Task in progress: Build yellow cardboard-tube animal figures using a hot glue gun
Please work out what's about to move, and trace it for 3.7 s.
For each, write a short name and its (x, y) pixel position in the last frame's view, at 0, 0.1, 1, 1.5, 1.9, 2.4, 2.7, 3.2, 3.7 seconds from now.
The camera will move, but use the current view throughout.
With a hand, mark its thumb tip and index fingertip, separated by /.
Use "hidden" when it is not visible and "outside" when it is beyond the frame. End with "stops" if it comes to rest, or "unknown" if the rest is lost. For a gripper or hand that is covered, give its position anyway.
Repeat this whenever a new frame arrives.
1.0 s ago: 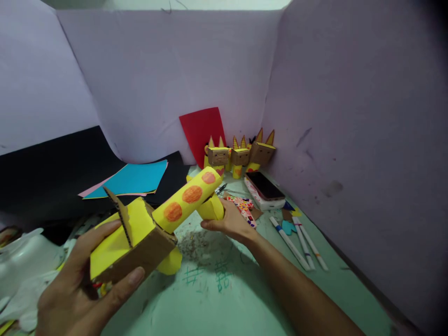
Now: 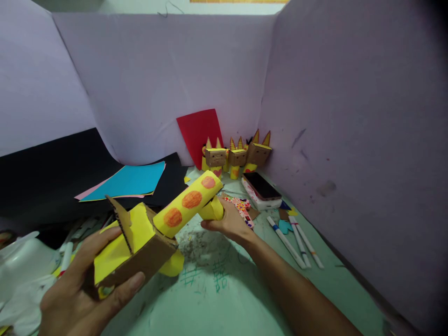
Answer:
yellow cardboard animal figure with spots: (157, 231) (157, 231) (158, 231) (163, 215) (171, 221) (168, 212) (183, 217) (213, 215) (229, 220)
left hand: (136, 265)/(120, 233) (136, 265)/(121, 232) (142, 259)/(121, 231) (156, 235)/(134, 209) (165, 244)/(143, 213) (170, 237)/(143, 213) (179, 265)/(154, 224) (175, 260)/(170, 220) (183, 242)/(179, 213)
right hand: (201, 225)/(204, 210) (201, 225)/(204, 210) (200, 226)/(202, 205) (220, 190)/(227, 180) (225, 187)/(231, 179) (161, 279)/(181, 223) (184, 246)/(207, 207) (214, 222)/(240, 197) (243, 234)/(250, 204)

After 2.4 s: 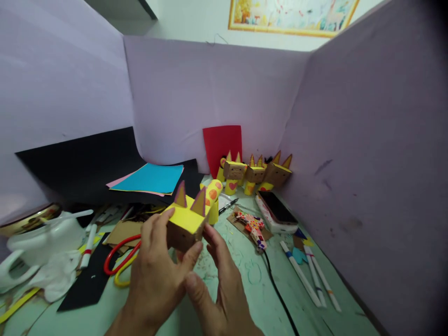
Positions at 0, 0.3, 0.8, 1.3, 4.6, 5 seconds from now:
yellow cardboard animal figure with spots: (194, 215) (208, 223) (231, 227) (244, 235) hidden (242, 169)
left hand: (194, 239)/(172, 211) (201, 267)/(186, 223) (195, 261)/(197, 223) (197, 247)/(195, 217) (206, 177)/(205, 173) (212, 185)/(211, 180)
right hand: (189, 275)/(207, 228) (208, 250)/(228, 218) (234, 233)/(259, 214) (260, 251)/(268, 223) unknown

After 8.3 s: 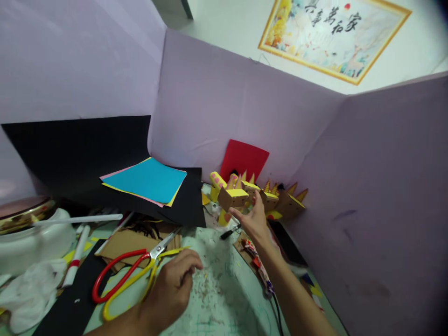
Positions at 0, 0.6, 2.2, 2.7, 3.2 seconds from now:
yellow cardboard animal figure with spots: (229, 196) (247, 198) (252, 268) stops
left hand: (189, 268)/(201, 272) (190, 251)/(193, 239) (192, 246)/(188, 233) stops
right hand: (231, 207)/(255, 191) (262, 208)/(280, 197) unknown

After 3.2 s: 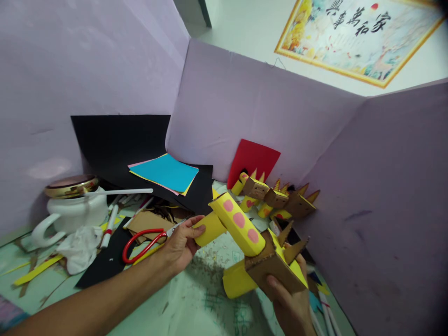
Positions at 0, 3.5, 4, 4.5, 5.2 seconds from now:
yellow cardboard animal figure with spots: (259, 250) (226, 277) (213, 280) (231, 255) (249, 227)
left hand: (204, 229)/(201, 217) (190, 207)/(203, 216) (189, 203)/(205, 212) (200, 217)/(210, 225) (221, 260)/(222, 243)

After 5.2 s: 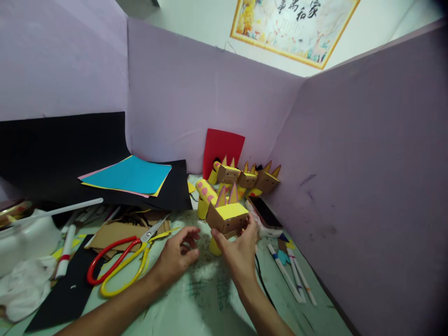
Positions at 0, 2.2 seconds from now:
red and yellow scissors: (127, 256) (139, 286)
left hand: (199, 251)/(199, 234) (149, 267)/(149, 265)

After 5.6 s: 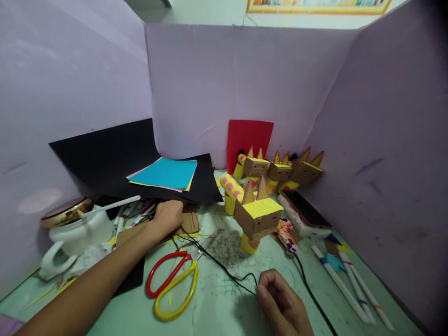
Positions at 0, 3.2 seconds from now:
black yarn: (210, 257) (180, 241)
left hand: (179, 214)/(180, 216) (162, 210)/(162, 210)
right hand: (259, 282)/(259, 299) (231, 290)/(224, 285)

